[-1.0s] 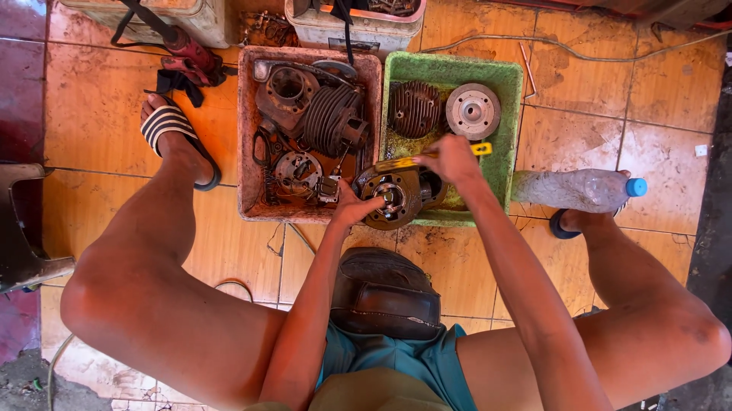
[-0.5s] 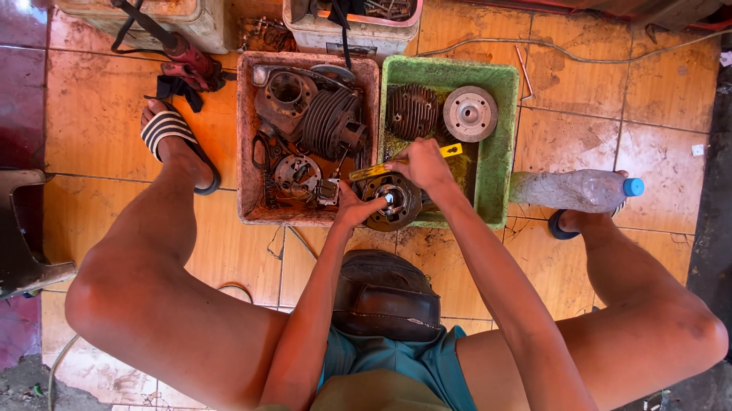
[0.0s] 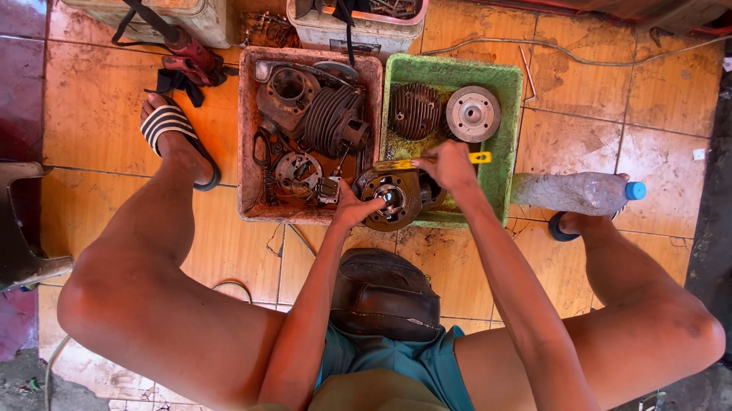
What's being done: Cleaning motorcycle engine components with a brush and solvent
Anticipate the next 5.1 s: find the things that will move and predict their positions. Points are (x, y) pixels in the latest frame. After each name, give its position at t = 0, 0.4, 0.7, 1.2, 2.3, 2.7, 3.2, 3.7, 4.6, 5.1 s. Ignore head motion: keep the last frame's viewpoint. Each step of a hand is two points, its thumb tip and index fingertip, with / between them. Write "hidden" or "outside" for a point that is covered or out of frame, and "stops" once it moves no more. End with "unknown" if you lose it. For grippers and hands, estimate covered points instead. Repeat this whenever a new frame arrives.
yellow-handled brush: (432, 162) (433, 160) (409, 161) (438, 162) (416, 169) (413, 155) (415, 159) (429, 200) stops
right hand: (416, 168)/(422, 161) (417, 169)/(424, 165) (393, 166)/(399, 160) (425, 168)/(430, 162) (398, 175)/(404, 168) (400, 164)/(404, 157) (399, 168)/(400, 161) (415, 198)/(424, 183) (417, 194)/(421, 194) (413, 194)/(417, 195)

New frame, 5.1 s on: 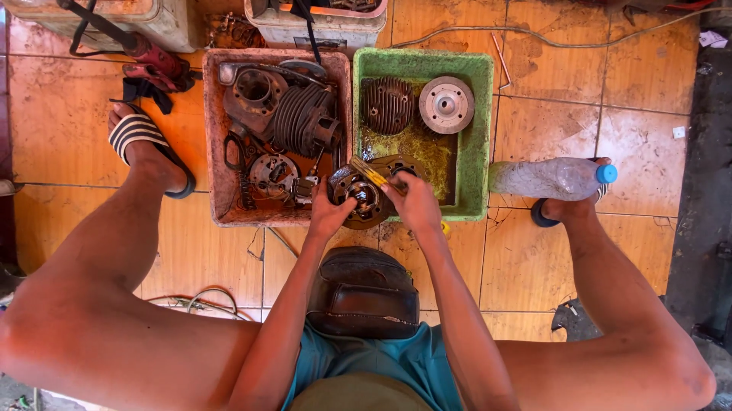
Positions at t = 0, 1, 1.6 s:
yellow-handled brush: (399, 194) (431, 219) (399, 192)
right hand: (386, 192)/(391, 192) (416, 215)/(422, 213) (381, 211)/(390, 190)

